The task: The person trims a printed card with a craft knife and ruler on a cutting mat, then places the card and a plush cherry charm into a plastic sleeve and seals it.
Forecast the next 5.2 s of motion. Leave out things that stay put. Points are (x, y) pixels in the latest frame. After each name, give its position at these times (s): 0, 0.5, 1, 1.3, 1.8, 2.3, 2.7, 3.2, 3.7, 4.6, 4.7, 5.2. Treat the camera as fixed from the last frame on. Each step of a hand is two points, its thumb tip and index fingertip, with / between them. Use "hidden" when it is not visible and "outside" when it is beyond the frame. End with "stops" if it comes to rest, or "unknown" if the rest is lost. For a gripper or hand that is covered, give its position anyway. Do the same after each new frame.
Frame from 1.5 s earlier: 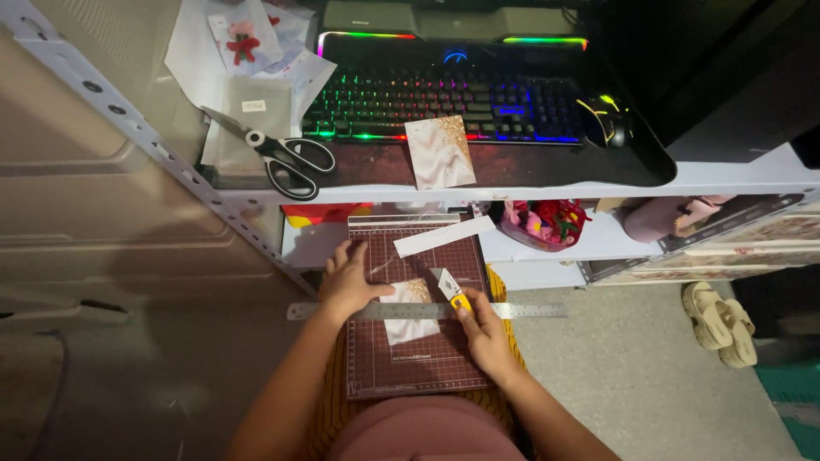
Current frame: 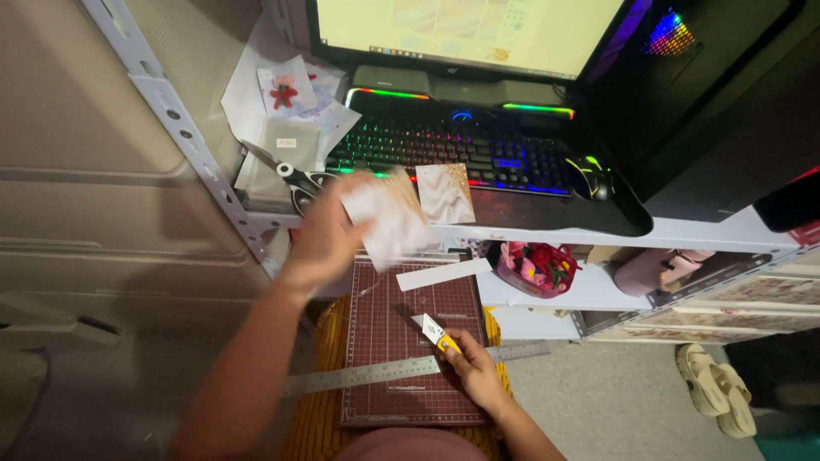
marble and gold printed card: (387, 220) (359, 171) (340, 164) stops
marble and gold printed card: (445, 193) (445, 193) (445, 193) (445, 193) (447, 194) (423, 266) (411, 334) (415, 330) (415, 334) (416, 344) stops
steel ruler: (418, 368) (422, 365) (421, 365) (421, 365) (421, 365) (421, 365) (421, 365) (417, 361) (417, 388) (418, 365) (418, 362) (417, 357)
yellow craft knife: (445, 343) (446, 342) (447, 344) (447, 342) (445, 341) (467, 329) (477, 332) (495, 343) (501, 361) (497, 347) stops
left hand: (368, 223)/(368, 179) (354, 160)/(358, 158) unknown
right hand: (447, 349)/(439, 337) (448, 348)/(441, 338) (451, 352)/(443, 340) (450, 350)/(442, 338) (446, 346)/(440, 335) (464, 334)/(463, 320) (468, 334)/(474, 324) (486, 340)/(490, 345) (484, 358)/(484, 359) (481, 346)/(479, 348) (481, 346)/(483, 352) (480, 342)/(481, 341)

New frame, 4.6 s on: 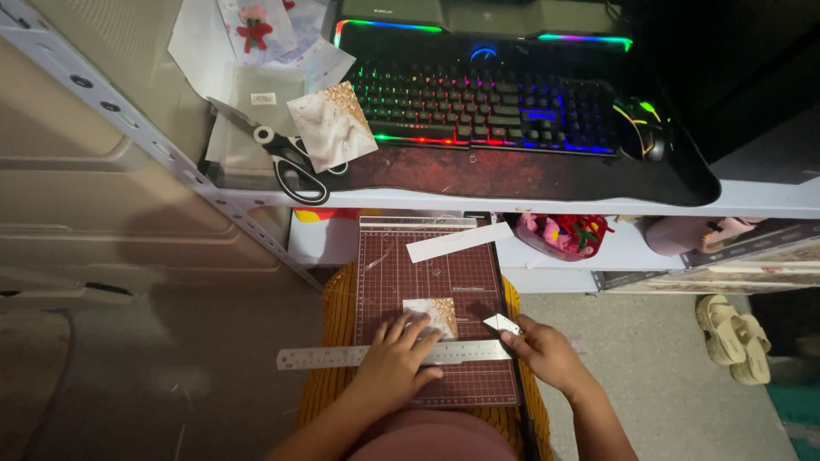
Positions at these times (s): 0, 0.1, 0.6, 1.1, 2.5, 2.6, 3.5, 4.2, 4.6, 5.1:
left hand: (443, 372)/(440, 332) (444, 371)/(440, 332) (446, 370)/(441, 327) (447, 370)/(442, 327) (446, 369)/(442, 325) (446, 369)/(442, 326) (446, 369)/(442, 326) (441, 351)/(440, 325) stops
right hand: (504, 334)/(501, 332) (503, 333)/(505, 337) (502, 329)/(503, 323) (501, 329)/(505, 333) (501, 329)/(508, 335) (502, 329)/(502, 328) (501, 328)/(501, 325) (500, 324)/(503, 324) (493, 334)/(501, 308) (490, 327)/(506, 305)

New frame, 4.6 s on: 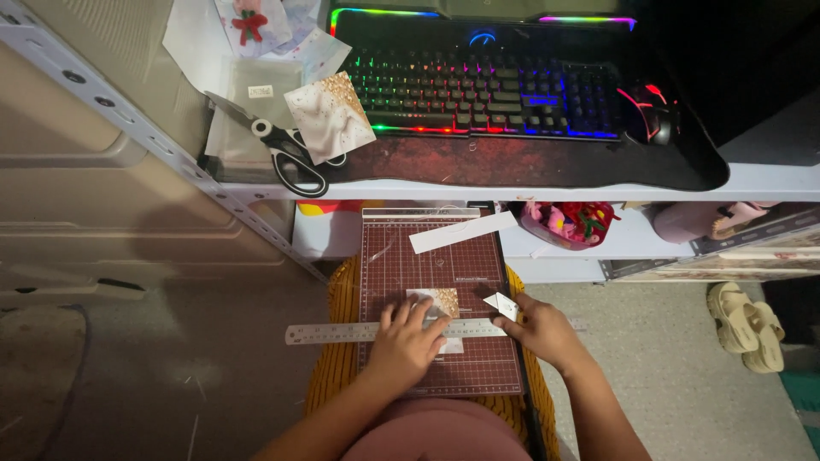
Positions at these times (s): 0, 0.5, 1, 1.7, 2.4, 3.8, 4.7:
left hand: (443, 340)/(449, 318) (440, 343)/(438, 332) (437, 339)/(440, 343) (437, 343)/(455, 324) stops
right hand: (496, 323)/(505, 297) (493, 316)/(509, 294) (493, 317)/(509, 297) (494, 312)/(515, 297) (492, 306)/(518, 305) (493, 306)/(519, 306) (493, 305)/(506, 291)

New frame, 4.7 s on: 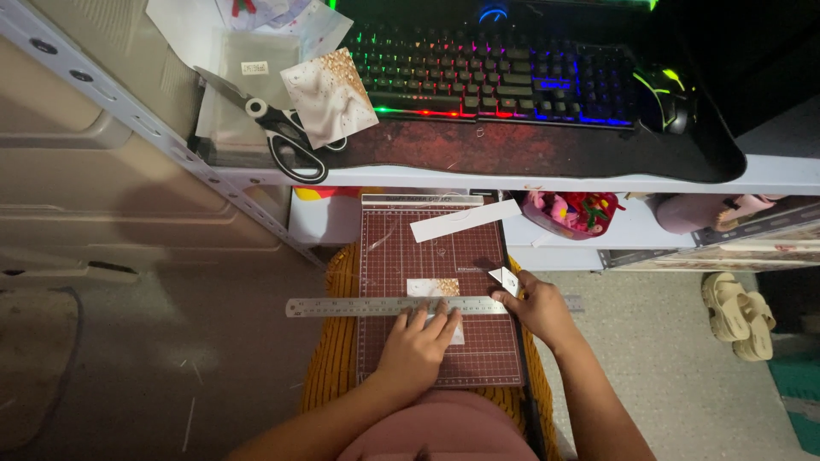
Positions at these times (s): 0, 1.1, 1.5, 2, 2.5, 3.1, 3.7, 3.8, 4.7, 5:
yellow craft knife: (520, 292) (522, 284) (466, 284) (461, 288) (458, 287) (463, 289) (489, 291) (488, 291) (620, 151) (620, 151)
left hand: (437, 334)/(457, 312) (434, 337)/(456, 311) (433, 341)/(456, 313) (436, 339)/(456, 313) (437, 338)/(457, 312) (436, 339)/(457, 313) (439, 339)/(458, 312) (437, 341)/(457, 312) (446, 322)/(445, 291) (438, 291)/(397, 238)
right hand: (494, 296)/(508, 282) (492, 293)/(521, 295) (454, 293)/(452, 290) (449, 293)/(449, 289) (446, 293)/(453, 292) (455, 297)/(449, 290) (473, 298)/(482, 298) (476, 298)/(482, 296) (540, 241)/(534, 239) (493, 306)/(517, 291)

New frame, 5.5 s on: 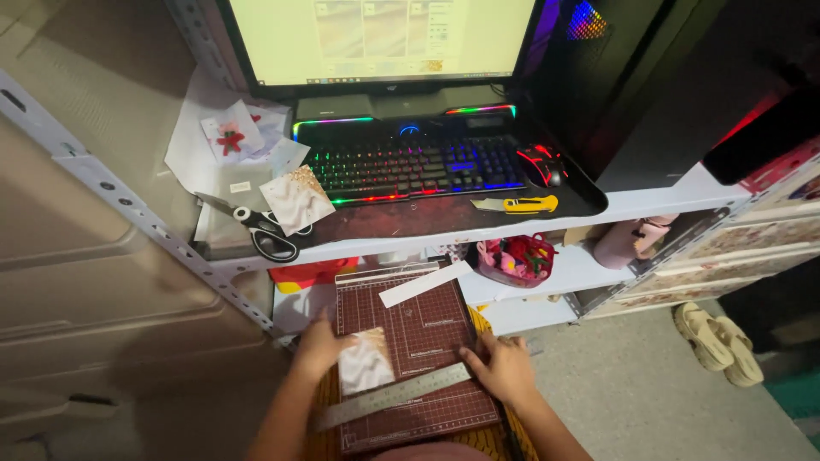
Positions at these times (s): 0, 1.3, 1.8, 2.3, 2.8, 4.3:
marble and gold printed card: (365, 361) (449, 321) (431, 332) (398, 326) (403, 322) (403, 315)
left hand: (358, 341)/(327, 305) (408, 310)/(393, 275) (388, 301)/(397, 262) (392, 333)/(369, 300) (391, 329)/(370, 297) (392, 321)/(376, 297)
right hand: (462, 351)/(481, 354) (462, 340)/(469, 323) (445, 346)/(447, 330) (457, 301)/(452, 292) (484, 255)/(494, 245) (511, 249)/(510, 248)

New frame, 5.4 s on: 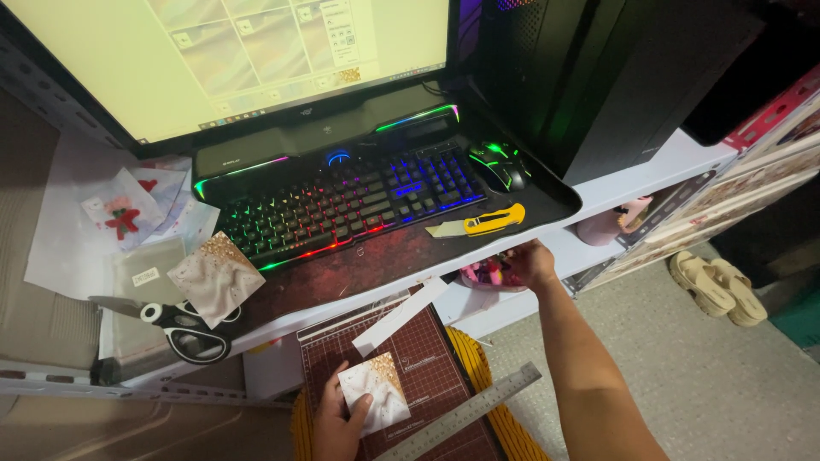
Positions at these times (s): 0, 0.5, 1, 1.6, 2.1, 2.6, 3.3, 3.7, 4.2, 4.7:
marble and gold printed card: (374, 394) (374, 395) (376, 392) (373, 395) (382, 412) (370, 450) outside (368, 449) outside outside
plush cherry charm: hidden hidden hidden (518, 274) (405, 419) outside outside outside outside outside
left hand: (367, 393)/(348, 362) (367, 394)/(350, 363) (369, 391)/(349, 361) (365, 396)/(357, 368) (397, 433)/(372, 384) outside/(357, 417) outside/(356, 440) outside/(345, 433) outside/(362, 446) outside/(365, 457)
right hand: (522, 248)/(525, 246) (528, 248)/(528, 246) (518, 235)/(514, 229) (532, 245)/(536, 239) (411, 368)/(402, 351) (402, 415)/(393, 403) (392, 447)/(391, 445) (400, 460)/(405, 455) (397, 455)/(401, 450) outside/(397, 455)

